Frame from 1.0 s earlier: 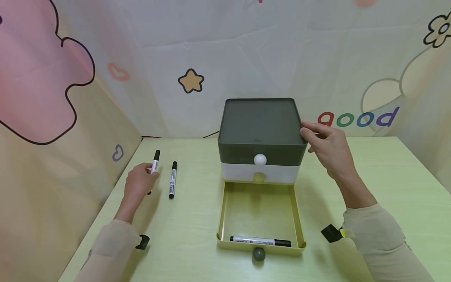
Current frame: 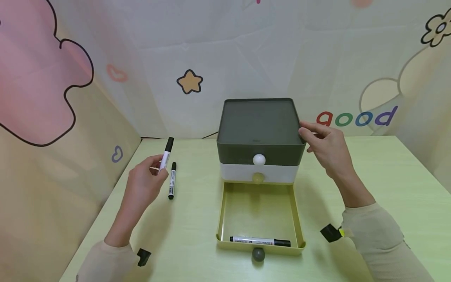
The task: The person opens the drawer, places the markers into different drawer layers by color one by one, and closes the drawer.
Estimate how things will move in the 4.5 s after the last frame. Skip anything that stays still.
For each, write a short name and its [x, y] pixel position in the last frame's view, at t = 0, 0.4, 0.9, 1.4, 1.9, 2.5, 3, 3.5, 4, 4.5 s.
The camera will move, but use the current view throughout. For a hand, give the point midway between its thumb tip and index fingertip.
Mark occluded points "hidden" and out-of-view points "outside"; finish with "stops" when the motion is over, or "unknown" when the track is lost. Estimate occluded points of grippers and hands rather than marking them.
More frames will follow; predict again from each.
white marker with black cap: [163, 164] [172, 165] [189, 168] [213, 178] [237, 186] [250, 197] [256, 206] [261, 212] [262, 217] [263, 222]
left hand: [170, 162] [179, 163] [195, 167] [218, 176] [237, 186] [250, 196] [256, 202] [260, 208] [260, 213] [261, 217]

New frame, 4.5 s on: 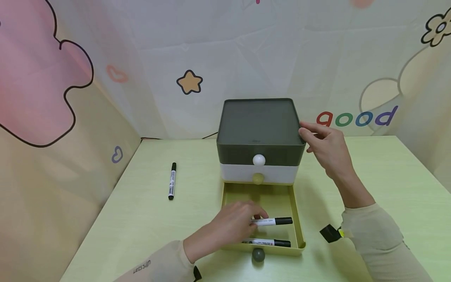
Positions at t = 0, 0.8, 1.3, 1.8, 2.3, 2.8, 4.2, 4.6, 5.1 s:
white marker with black cap: [263, 222] [263, 238] stops
left hand: [261, 217] [261, 217] [252, 212] [235, 193] [213, 177] [194, 167] [176, 161] [177, 165] [178, 168]

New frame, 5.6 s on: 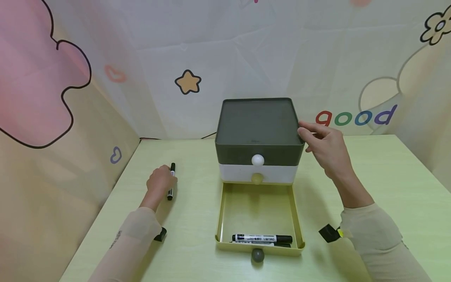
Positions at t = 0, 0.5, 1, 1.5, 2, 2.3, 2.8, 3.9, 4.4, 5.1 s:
white marker with black cap: [171, 182] [169, 182] [165, 179] [161, 175] [163, 171] [165, 169] [174, 168] [210, 179] [232, 185] [246, 196]
left hand: [177, 174] [176, 175] [174, 169] [170, 164] [171, 161] [173, 159] [181, 158] [219, 171] [240, 179] [252, 190]

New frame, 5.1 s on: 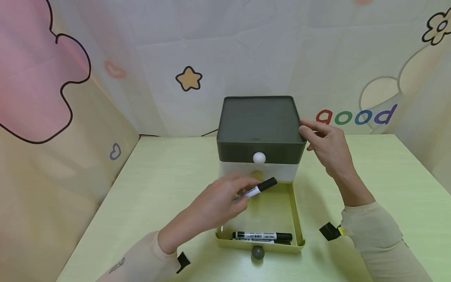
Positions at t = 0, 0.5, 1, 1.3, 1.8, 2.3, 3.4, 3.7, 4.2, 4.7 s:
white marker with black cap: [247, 194] [255, 200] [258, 209] [259, 212] [261, 215] [259, 218] [260, 228] stops
left hand: [253, 188] [260, 195] [264, 204] [264, 207] [265, 209] [265, 212] [265, 211] [263, 214] [258, 230] [259, 244]

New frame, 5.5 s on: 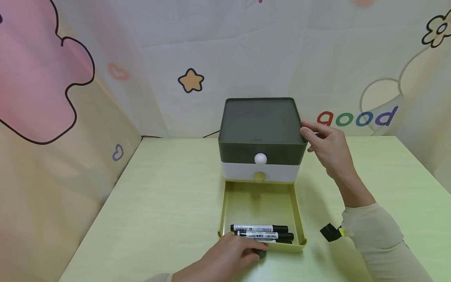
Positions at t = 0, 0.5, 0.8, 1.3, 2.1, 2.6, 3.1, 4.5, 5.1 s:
yellow-green drawer with dark knob: [261, 215] [260, 212] [260, 209] [260, 203] [261, 197] [261, 193] [260, 191] stops
left hand: [264, 244] [263, 241] [262, 236] [262, 227] [264, 216] [263, 209] [262, 200] [260, 189] [260, 188]

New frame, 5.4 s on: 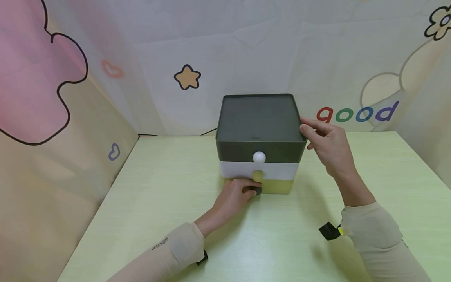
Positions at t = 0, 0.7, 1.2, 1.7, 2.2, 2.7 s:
left hand: [259, 186] [258, 186] [254, 184] [235, 174] [219, 159] [214, 156]
right hand: [299, 124] [300, 123] [300, 124] [302, 129] [303, 135] [300, 145]

